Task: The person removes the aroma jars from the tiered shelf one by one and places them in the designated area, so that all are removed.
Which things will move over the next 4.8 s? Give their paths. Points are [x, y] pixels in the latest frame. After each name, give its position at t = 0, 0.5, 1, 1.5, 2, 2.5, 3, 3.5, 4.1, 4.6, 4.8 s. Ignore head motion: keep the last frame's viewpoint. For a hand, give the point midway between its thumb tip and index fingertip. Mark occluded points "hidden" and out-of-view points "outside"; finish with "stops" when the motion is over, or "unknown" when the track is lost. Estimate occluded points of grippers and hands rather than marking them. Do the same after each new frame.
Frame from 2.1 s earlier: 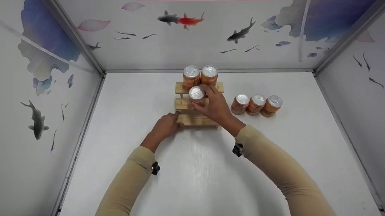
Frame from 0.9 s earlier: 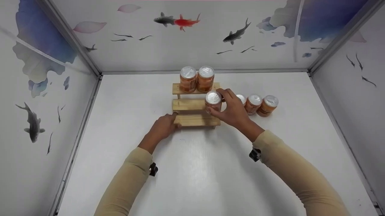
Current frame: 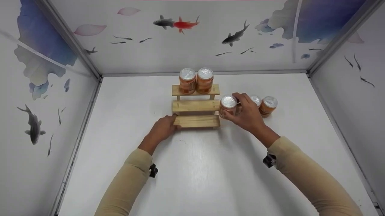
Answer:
orange can with silver lid: [228, 106] [233, 109] [236, 113] [236, 115] [237, 116] [237, 117] [237, 117] [237, 117] [237, 118] [232, 121] [232, 121]
right hand: [230, 105] [235, 108] [238, 113] [238, 115] [237, 115] [238, 116] [238, 116] [239, 116] [239, 112] [233, 105] [229, 100]

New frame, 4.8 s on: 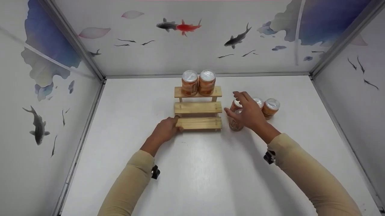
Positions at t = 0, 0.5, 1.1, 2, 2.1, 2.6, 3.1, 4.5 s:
orange can with silver lid: [207, 82] [207, 82] [207, 82] [207, 82] [206, 82] [206, 81] [207, 82] [218, 87]
right hand: [231, 102] [220, 93] [214, 85] [209, 80] [209, 80] [210, 80] [210, 81] [220, 85]

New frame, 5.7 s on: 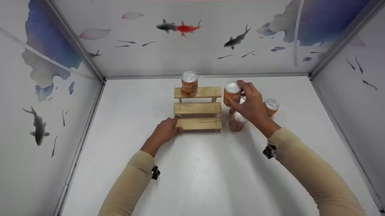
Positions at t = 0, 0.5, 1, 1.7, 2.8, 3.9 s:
orange can with silver lid: [232, 94] [239, 97] [245, 101] [255, 105] [260, 112] [256, 119]
right hand: [235, 92] [241, 95] [248, 99] [257, 103] [262, 111] [257, 118]

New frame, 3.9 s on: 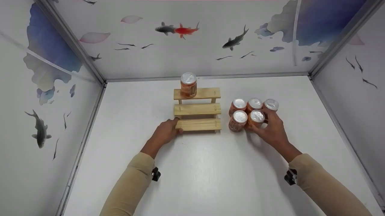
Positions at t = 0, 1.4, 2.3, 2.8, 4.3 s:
right hand: [257, 119] [256, 119] [258, 119] [254, 111] [218, 91]

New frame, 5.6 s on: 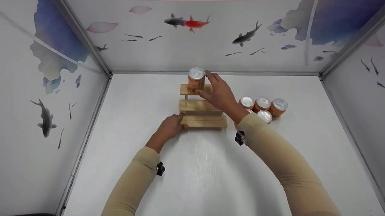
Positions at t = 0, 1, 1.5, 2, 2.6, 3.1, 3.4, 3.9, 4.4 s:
orange can with silver lid: [196, 80] [196, 79] [199, 80] [206, 81] [216, 83] [225, 85] [232, 88] [241, 90] [251, 94]
right hand: [204, 83] [200, 78] [201, 80] [207, 81] [216, 82] [226, 85] [232, 86] [241, 89] [252, 91]

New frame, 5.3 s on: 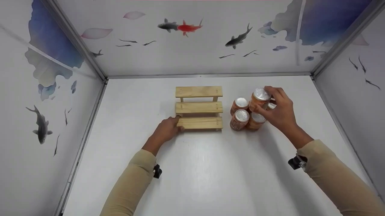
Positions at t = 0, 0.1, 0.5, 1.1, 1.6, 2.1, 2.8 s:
orange can with silver lid: [260, 100] [262, 101] [269, 103] [277, 107] [281, 110] [279, 113] [275, 119]
right hand: [261, 98] [262, 99] [269, 101] [278, 105] [281, 108] [279, 111] [276, 117]

